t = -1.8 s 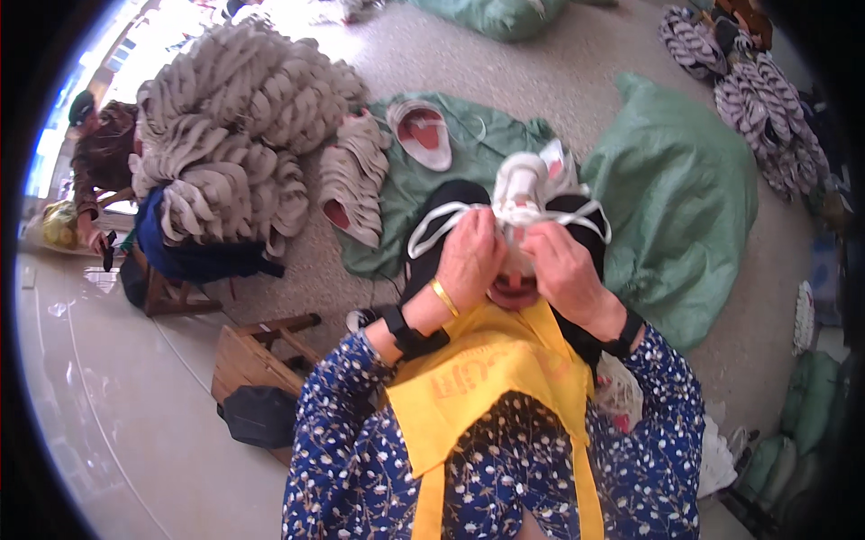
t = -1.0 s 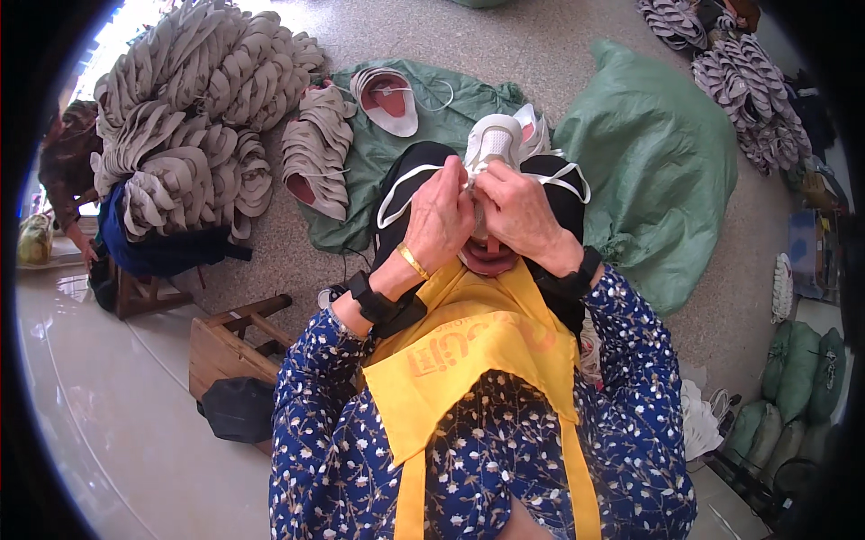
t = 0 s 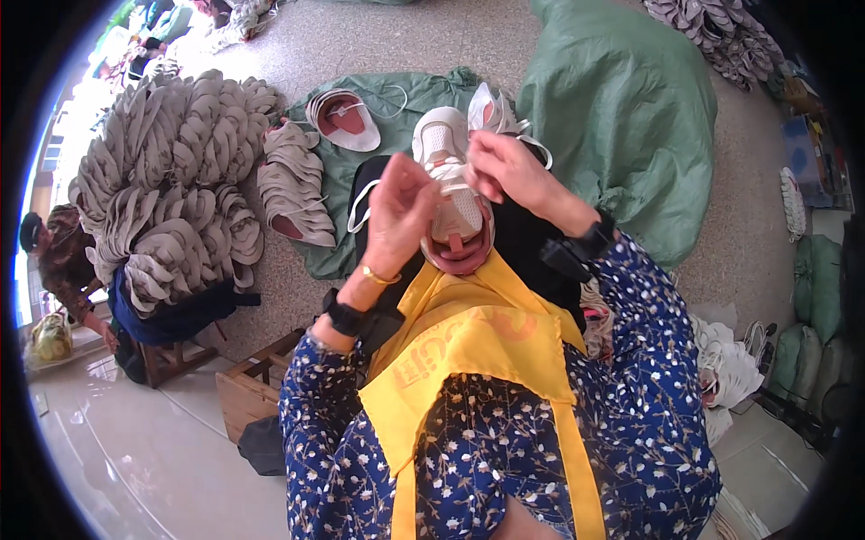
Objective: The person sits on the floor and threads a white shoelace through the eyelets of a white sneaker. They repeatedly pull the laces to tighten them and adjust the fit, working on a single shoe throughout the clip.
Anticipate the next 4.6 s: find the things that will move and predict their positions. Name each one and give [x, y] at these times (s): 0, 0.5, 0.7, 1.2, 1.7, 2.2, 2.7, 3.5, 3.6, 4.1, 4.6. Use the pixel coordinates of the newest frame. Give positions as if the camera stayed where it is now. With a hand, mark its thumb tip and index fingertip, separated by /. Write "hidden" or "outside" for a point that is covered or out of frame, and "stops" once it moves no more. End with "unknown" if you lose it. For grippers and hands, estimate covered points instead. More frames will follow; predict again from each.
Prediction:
white shoelace: [449, 173] [449, 184] [449, 181] [454, 187] [454, 184] [452, 183] [449, 185] [445, 188] [443, 188] [441, 188] [446, 183]
left hand: [434, 184]/[423, 183] [288, 234]/[282, 237] [397, 200]/[383, 191] [430, 205]/[422, 194] [437, 201]/[421, 193] [441, 206]/[423, 202] [402, 218]/[388, 215] [386, 225]/[376, 227] [381, 225]/[372, 229] [367, 227]/[358, 226] [307, 233]/[302, 231]
right hand: [473, 152]/[478, 165] [653, 178]/[647, 184] [558, 174]/[549, 170] [524, 190]/[528, 198] [491, 173]/[493, 155] [474, 179]/[473, 163] [479, 190]/[476, 166] [500, 196]/[499, 185] [504, 191]/[503, 183] [536, 178]/[532, 174] [590, 169]/[586, 164]

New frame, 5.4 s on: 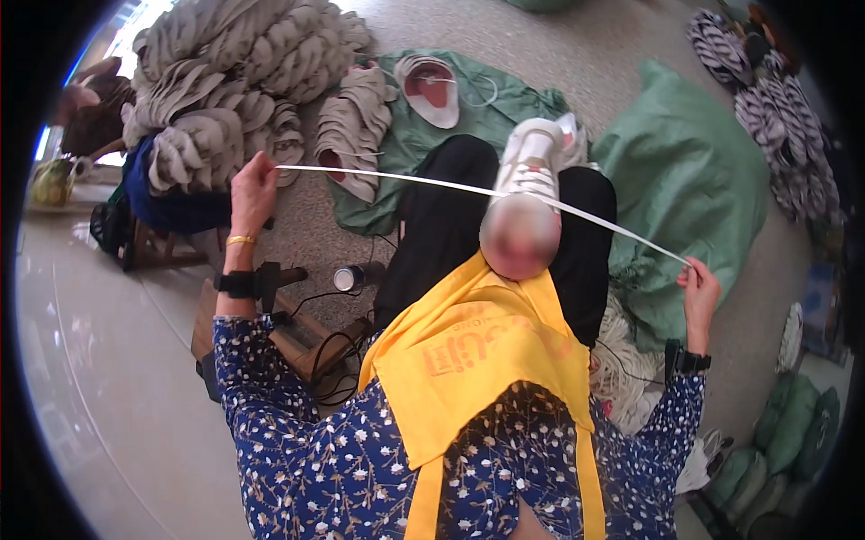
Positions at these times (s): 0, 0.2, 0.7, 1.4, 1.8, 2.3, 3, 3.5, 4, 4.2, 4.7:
left hand: [275, 169]/[270, 169] [269, 169]/[264, 165] [299, 102]/[294, 100] [474, 220]/[467, 219] [478, 202]/[472, 201] [488, 193]/[479, 194] [472, 202]/[462, 198] [469, 207]/[463, 195] [494, 202]/[496, 196] [492, 210]/[506, 195] [491, 204]/[502, 191]
right hand: [692, 266]/[687, 258] [691, 271]/[687, 265] [667, 241]/[661, 251] [582, 205]/[575, 197] [565, 206]/[565, 199] [558, 207]/[562, 203] [583, 200]/[585, 196] [612, 199]/[612, 194] [616, 190]/[624, 177] [581, 192]/[583, 181] [557, 186]/[555, 179]

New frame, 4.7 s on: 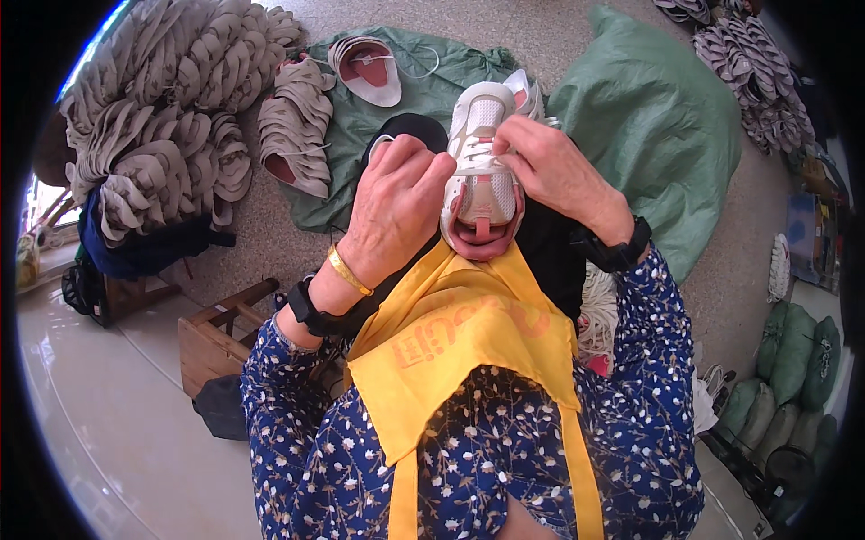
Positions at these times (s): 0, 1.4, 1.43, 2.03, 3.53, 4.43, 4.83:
white shoelace: [477, 162] [511, 180] [511, 180] [487, 166] [490, 157] stops
left hand: [439, 186]/[447, 172] [458, 183]/[450, 184] [464, 185]/[455, 187] [475, 187]/[456, 175] [469, 160]/[458, 157] stops
right hand: [507, 153]/[504, 145] [610, 167]/[619, 199] [607, 173]/[614, 201] [504, 187]/[507, 180] [505, 178]/[512, 180] [511, 178]/[520, 181] [504, 176]/[515, 178]

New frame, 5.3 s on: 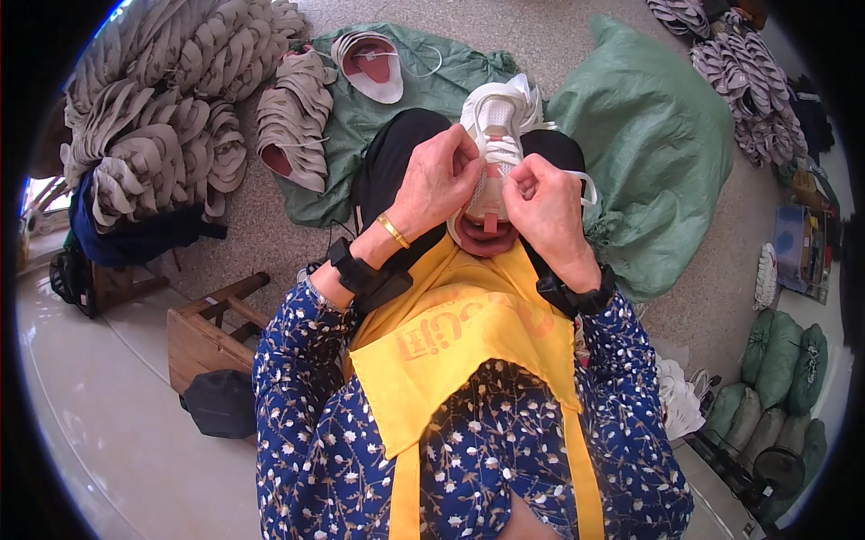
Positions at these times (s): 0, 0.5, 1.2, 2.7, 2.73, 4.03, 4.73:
left hand: [479, 160]/[467, 156] [481, 159]/[467, 156] [482, 158]/[470, 155] [437, 151]/[432, 150] [422, 148]/[419, 148] [451, 183]/[441, 179] [497, 144]/[490, 140]
right hand: [508, 178]/[517, 182] [508, 177]/[516, 181] [507, 173]/[511, 176] [525, 175]/[527, 173] [530, 172]/[533, 171] [529, 164]/[534, 159] [599, 186]/[601, 177]

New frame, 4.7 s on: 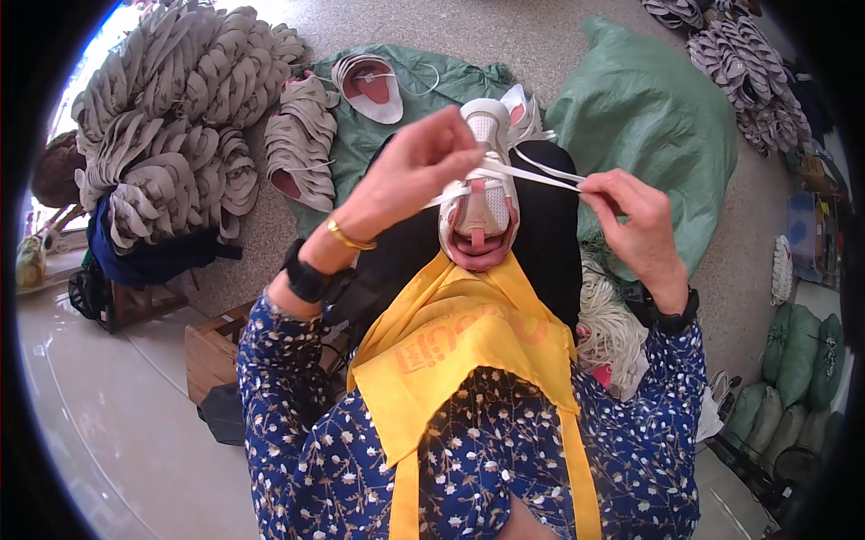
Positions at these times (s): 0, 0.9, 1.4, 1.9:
white shoelace: [500, 170] [469, 184] [479, 178] [484, 163]
left hand: [480, 161]/[474, 157] [379, 160]/[362, 158] [461, 202]/[457, 196] [467, 190]/[459, 193]
right hand: [590, 195]/[591, 185] [519, 204]/[524, 196] [494, 212]/[496, 203] [499, 230]/[500, 219]

